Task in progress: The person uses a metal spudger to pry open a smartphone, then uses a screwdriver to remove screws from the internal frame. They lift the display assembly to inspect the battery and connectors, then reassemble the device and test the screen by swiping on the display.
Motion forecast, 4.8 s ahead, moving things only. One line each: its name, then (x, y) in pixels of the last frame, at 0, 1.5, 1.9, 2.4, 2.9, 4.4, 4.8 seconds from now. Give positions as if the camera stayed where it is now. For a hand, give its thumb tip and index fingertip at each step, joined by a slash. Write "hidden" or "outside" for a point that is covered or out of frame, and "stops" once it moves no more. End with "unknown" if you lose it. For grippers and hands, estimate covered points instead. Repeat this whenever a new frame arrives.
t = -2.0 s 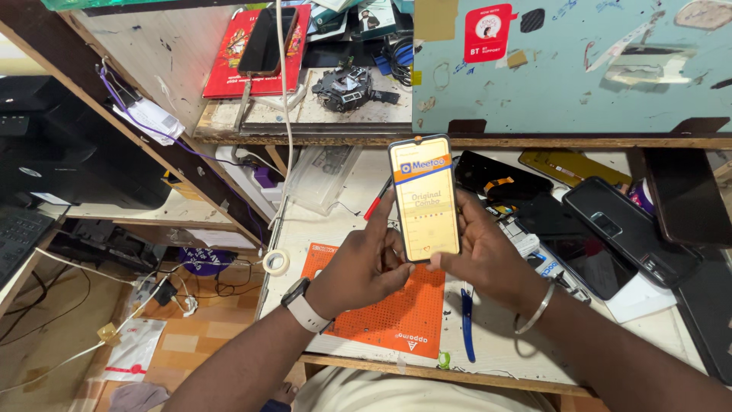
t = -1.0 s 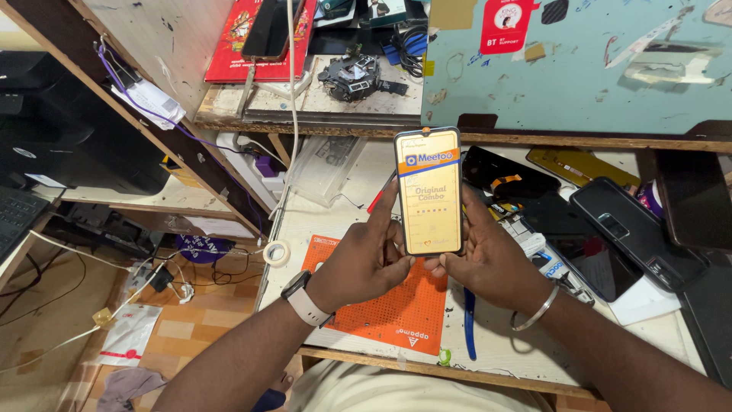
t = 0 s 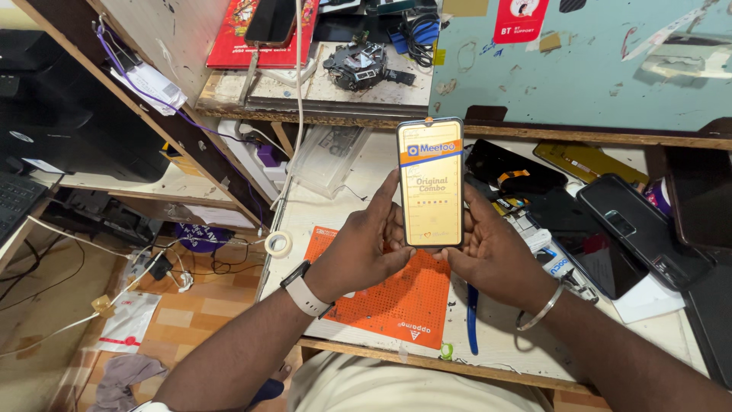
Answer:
smartphone with open back: (431, 183) (381, 218) (382, 261) (381, 269) (383, 275) (376, 269) (376, 269)
silver precision screwdriver: hidden (436, 222) (436, 222) (447, 232) hidden (464, 268) (474, 242)
left hand: (411, 252)/(397, 164) (358, 170)/(387, 175) (363, 212)/(364, 213) (362, 224)/(349, 218) (375, 221)/(361, 213) (405, 255)/(403, 242) (426, 288)/(425, 281)
right hand: (446, 252)/(442, 181) (436, 262)/(429, 251) (434, 279)/(430, 272) (462, 231)/(470, 209) (456, 236)/(468, 229) (477, 293)/(478, 260) (483, 256)/(497, 228)

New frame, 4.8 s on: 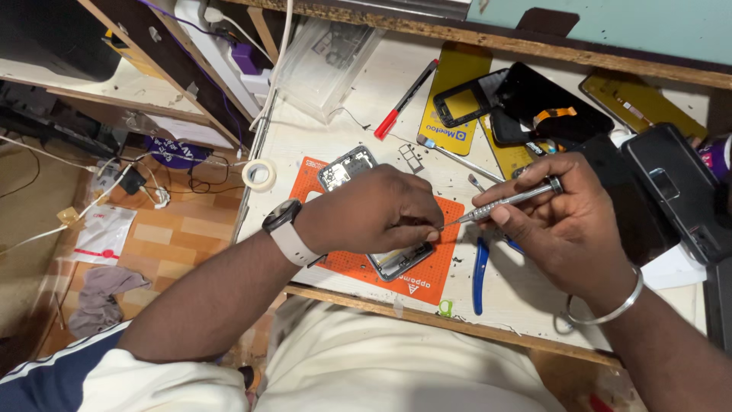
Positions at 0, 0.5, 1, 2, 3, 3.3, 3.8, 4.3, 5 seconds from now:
silver precision screwdriver: (509, 200) (521, 198) (523, 197) (526, 199) (455, 252) (450, 251) hidden hidden hidden
left hand: (432, 242)/(432, 233) (443, 221)/(437, 215) (443, 219)/(439, 211) (444, 220)/(441, 210) (403, 257)/(410, 235) (403, 256)/(408, 235) (404, 255)/(409, 234) (407, 249)/(410, 230) (395, 252)/(411, 233)
right hand: (503, 210)/(527, 180) (516, 204)/(548, 177) (519, 202)/(552, 175) (514, 204)/(548, 177) (459, 260)/(474, 222) (457, 262)/(470, 224) (438, 281)/(423, 253) (443, 282)/(413, 250) (425, 289)/(418, 261)

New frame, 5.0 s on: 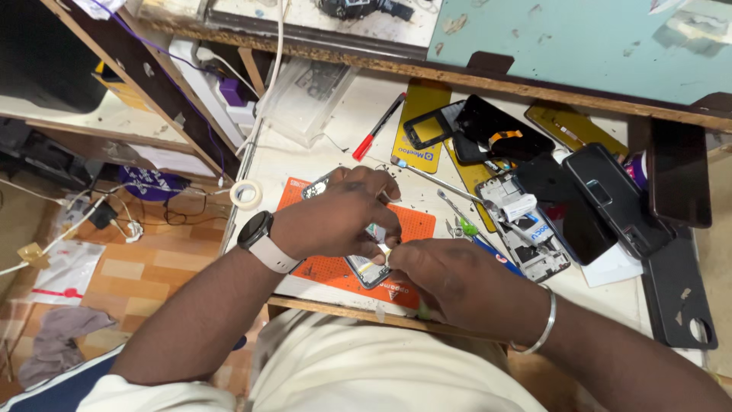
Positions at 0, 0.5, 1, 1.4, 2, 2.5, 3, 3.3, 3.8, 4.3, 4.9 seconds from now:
silver precision screwdriver: hidden hidden hidden hidden (472, 178) (475, 188) (627, 171) (596, 180) (593, 179) (504, 198) (488, 187)
small black camera cover: hidden hidden hidden hidden hidden hidden hidden hidden hidden (478, 200) (394, 186)
black phone back cover: (618, 201) (618, 201) (618, 201) (618, 201) (618, 201) (618, 201) (611, 198) (608, 201) (611, 202) (604, 193) (604, 193)
left hand: (375, 263)/(389, 244) (373, 271)/(388, 242) (365, 290)/(388, 242) (369, 297)/(388, 241) (365, 165)/(360, 158) (338, 179)/(322, 175) (340, 177)/(339, 172) (341, 173)/(338, 167) (345, 168)/(337, 166) (393, 191)/(389, 171) (377, 189)/(406, 154)
right hand: (403, 293)/(396, 265) (397, 289)/(387, 258) (401, 283)/(407, 270) (398, 279)/(395, 263) (466, 187)/(468, 176) (466, 190)/(466, 176) (614, 191)/(623, 171) (599, 204)/(593, 171) (596, 203)/(607, 179) (483, 217)/(485, 192) (464, 200)/(462, 183)

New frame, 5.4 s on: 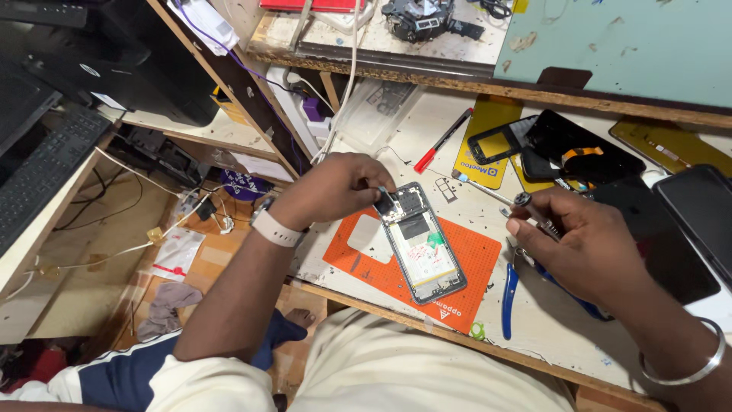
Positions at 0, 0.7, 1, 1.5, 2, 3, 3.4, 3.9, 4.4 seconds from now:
silver precision screwdriver: (539, 217) (531, 222) (529, 224) (530, 226) (530, 228) (527, 229) (527, 230) (526, 230) (543, 207)
left hand: (379, 196)/(389, 190) (384, 219)/(386, 196) (390, 225)/(393, 192) (372, 194)/(378, 176) (389, 214)/(388, 198) (394, 217)/(389, 201) (383, 218)/(391, 198) (392, 216)/(391, 207) (392, 215)/(391, 205)
right hand: (513, 226)/(518, 214) (504, 233)/(515, 222) (502, 233)/(512, 222) (503, 235)/(515, 220) (503, 237)/(515, 221) (500, 240)/(516, 223) (500, 243)/(515, 223) (500, 242)/(516, 224) (525, 216)/(530, 221)

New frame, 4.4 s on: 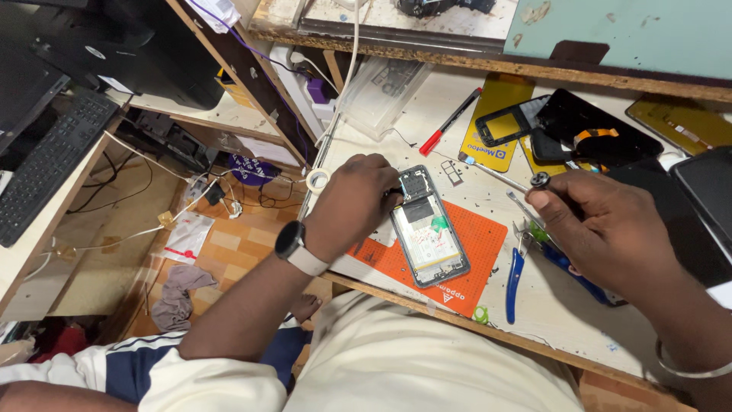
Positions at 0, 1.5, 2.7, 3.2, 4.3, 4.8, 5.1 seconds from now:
silver precision screwdriver: (551, 190) (505, 235) stops
crumpled white glue tube: hidden (634, 227) (643, 205) (509, 174) (511, 178) (530, 175) (533, 177)
grey bare phone frame: hidden (610, 262) (592, 289) stops
left hand: (396, 198)/(395, 188) (454, 146)/(441, 141) (468, 163)/(452, 158) (503, 185)/(493, 189) (504, 208)/(506, 193) (501, 198)/(497, 182) (489, 171)/(486, 158)
right hand: (532, 199)/(538, 205) (626, 238)/(616, 199) (620, 202)/(629, 156) (511, 200)/(523, 191) (516, 205)/(523, 197) (533, 197)/(535, 189) (542, 191)/(548, 184)

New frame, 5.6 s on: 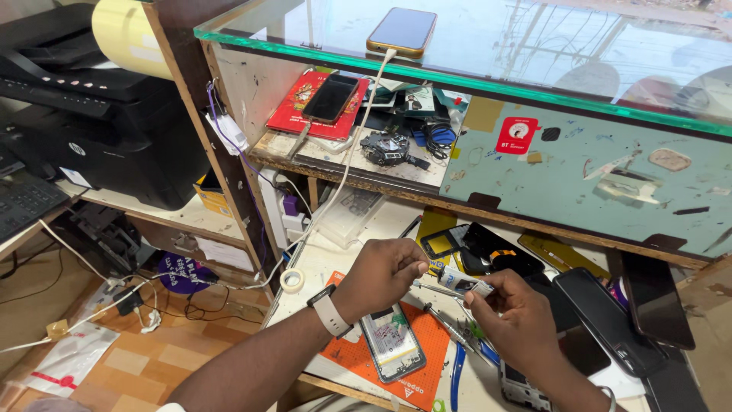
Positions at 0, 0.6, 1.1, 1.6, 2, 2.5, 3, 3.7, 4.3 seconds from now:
crumpled white glue tube: (463, 284) (475, 279) (454, 290) (447, 277) (393, 260) (386, 264) (375, 265) (382, 263) (391, 260)
left hand: (428, 264)/(422, 266) (424, 256)/(412, 264) (416, 275)/(417, 273) (378, 232)/(364, 241) (355, 285)/(349, 271) (361, 294)/(353, 278) stops
right hand: (469, 297)/(477, 288) (479, 290)/(488, 281) (464, 312)/(468, 291) (457, 287)/(455, 263) (410, 263)/(395, 245) (399, 264)/(391, 249) (392, 272)/(378, 253) (399, 270)/(385, 249) (412, 269)/(396, 245)

